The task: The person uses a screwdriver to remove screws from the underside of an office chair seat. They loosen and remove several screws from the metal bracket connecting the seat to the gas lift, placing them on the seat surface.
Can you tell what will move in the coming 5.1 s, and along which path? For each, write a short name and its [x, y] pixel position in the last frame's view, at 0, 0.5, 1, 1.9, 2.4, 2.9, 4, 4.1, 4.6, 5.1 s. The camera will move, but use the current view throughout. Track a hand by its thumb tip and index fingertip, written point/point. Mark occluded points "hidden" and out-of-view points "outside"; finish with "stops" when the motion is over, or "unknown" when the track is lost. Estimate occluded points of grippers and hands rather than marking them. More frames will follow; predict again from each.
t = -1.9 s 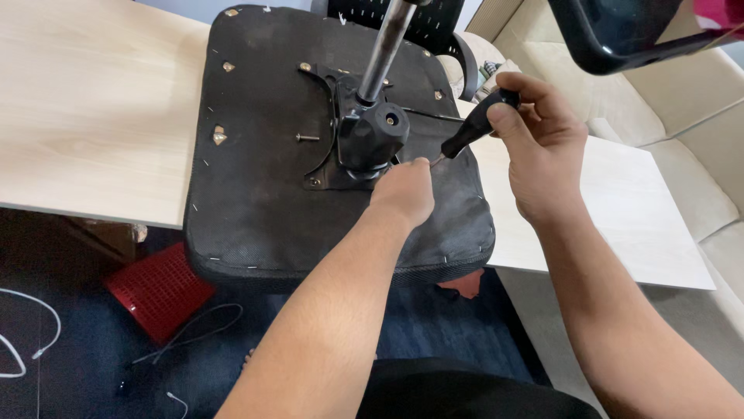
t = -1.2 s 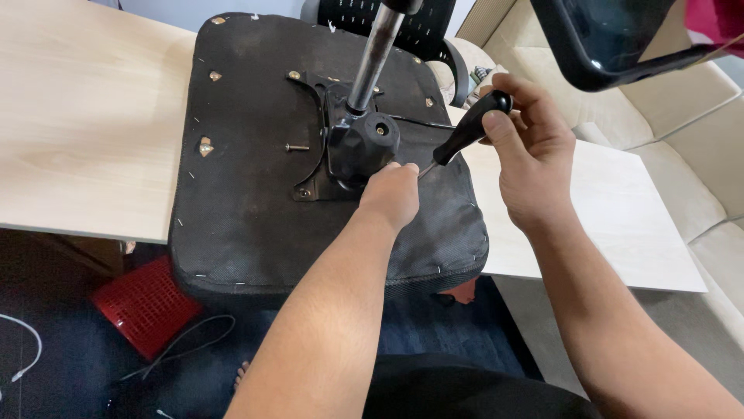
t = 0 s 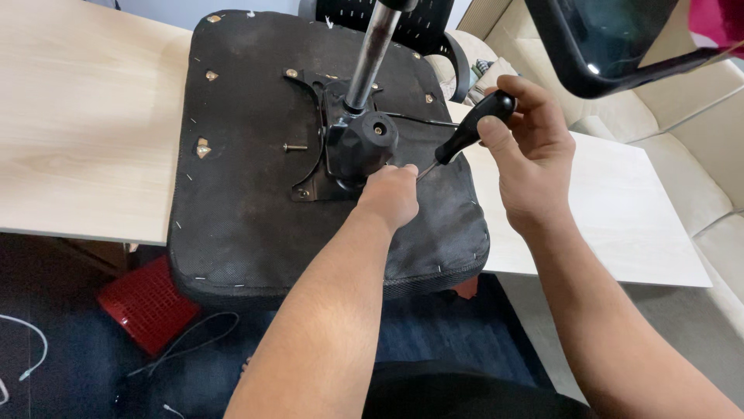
left hand: [404, 192]/[409, 180] [408, 195]/[403, 178] [403, 188]/[406, 176] [413, 188]/[405, 176] [406, 175]/[407, 172] [408, 190]/[406, 177] [401, 186]/[403, 178] [407, 186]/[403, 179] [405, 197]/[403, 181] [410, 190]/[401, 181]
right hand: [484, 124]/[500, 85] [488, 118]/[500, 84] [486, 119]/[502, 89] [506, 119]/[519, 84] [506, 121]/[515, 87] [488, 127]/[507, 94] [496, 126]/[505, 93] [500, 127]/[515, 91] [497, 126]/[508, 90] [502, 128]/[513, 95]

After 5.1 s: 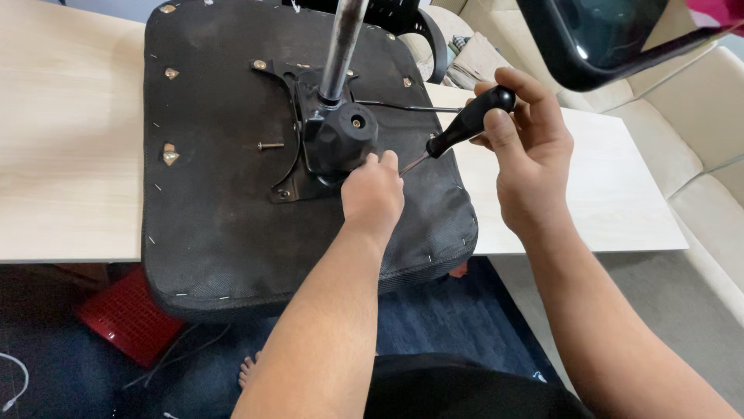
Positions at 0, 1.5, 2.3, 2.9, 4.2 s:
right hand: [490, 115]/[499, 78] [494, 118]/[514, 88] [499, 115]/[508, 72] [500, 112]/[517, 79] [503, 104]/[511, 70]

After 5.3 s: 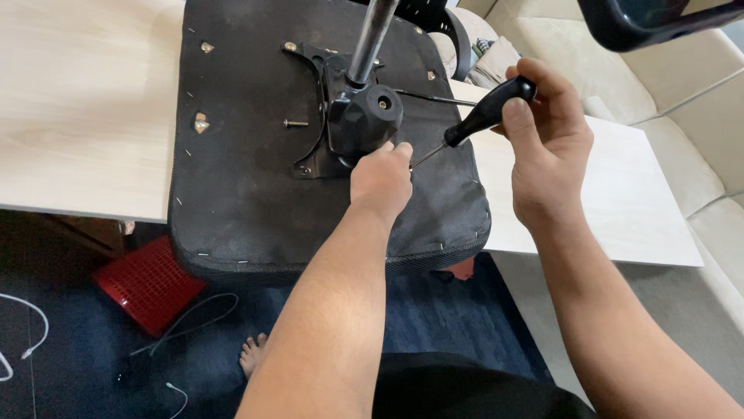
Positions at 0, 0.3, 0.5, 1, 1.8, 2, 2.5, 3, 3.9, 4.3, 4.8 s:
black-handled screwdriver: [475, 120] [470, 121] [473, 126] [479, 126] [482, 124] [480, 125] [481, 125] [483, 124] stops
right hand: [513, 105]/[522, 69] [509, 106]/[517, 69] [505, 107]/[513, 73] [510, 112]/[523, 78] [515, 112]/[531, 72] [515, 110]/[529, 74] [515, 110]/[528, 73] [517, 110]/[531, 77] [527, 113]/[538, 82] [525, 114]/[540, 82] [526, 109]/[534, 74]

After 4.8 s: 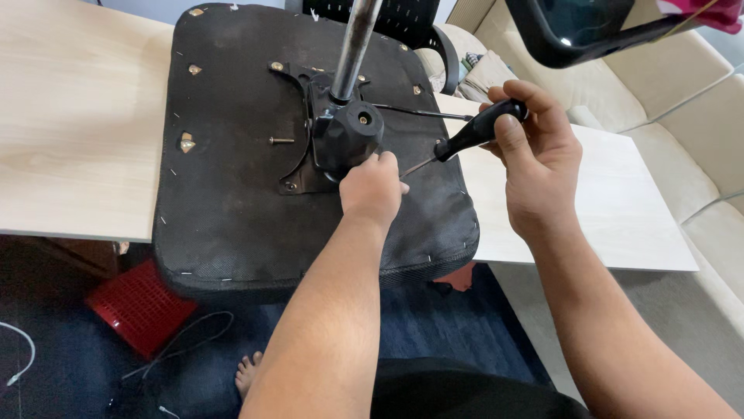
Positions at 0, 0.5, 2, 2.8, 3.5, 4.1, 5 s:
black-handled screwdriver: [467, 135] [469, 138] [470, 137] [486, 170] [466, 195] [461, 193] [492, 167]
metal screw: hidden hidden hidden [370, 190] hidden hidden [271, 176]
left hand: [403, 186]/[386, 176] [391, 186]/[393, 179] [393, 183]/[388, 175] [369, 187]/[368, 182] [278, 167]/[277, 149] [286, 184]/[277, 159] [382, 162]/[372, 127]
right hand: [502, 118]/[507, 86] [503, 120]/[509, 89] [510, 122]/[516, 91] [550, 164]/[541, 161] [519, 197]/[507, 201] [518, 190]/[497, 196] [574, 168]/[562, 172]

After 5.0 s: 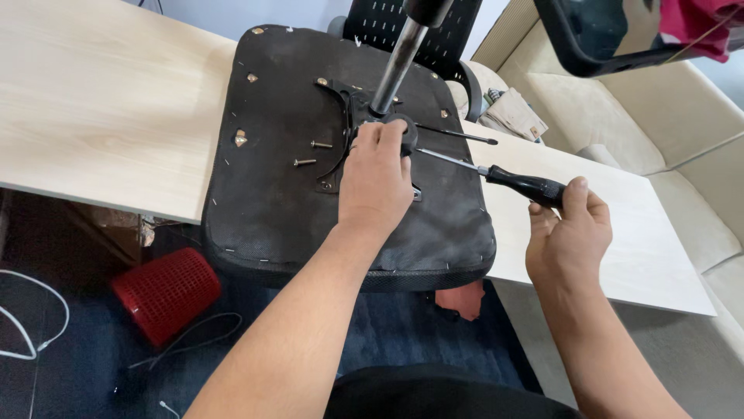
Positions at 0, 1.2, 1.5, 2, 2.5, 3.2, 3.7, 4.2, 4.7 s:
black-handled screwdriver: [507, 178] [495, 128] [495, 142] [493, 138] [486, 138] [489, 143] [490, 140] [488, 140] [481, 138]
left hand: [407, 162]/[401, 129] [418, 139]/[408, 135] [415, 142]/[408, 138] [415, 141]/[410, 135] [415, 136]/[412, 132] [417, 140]/[415, 133] stops
right hand: [584, 182]/[572, 187] [535, 144]/[571, 110] [523, 149]/[557, 119] [507, 158]/[528, 127] [497, 144]/[517, 129] [500, 164]/[535, 135] [514, 163]/[536, 135] [512, 164]/[522, 143] [502, 146]/[518, 131]

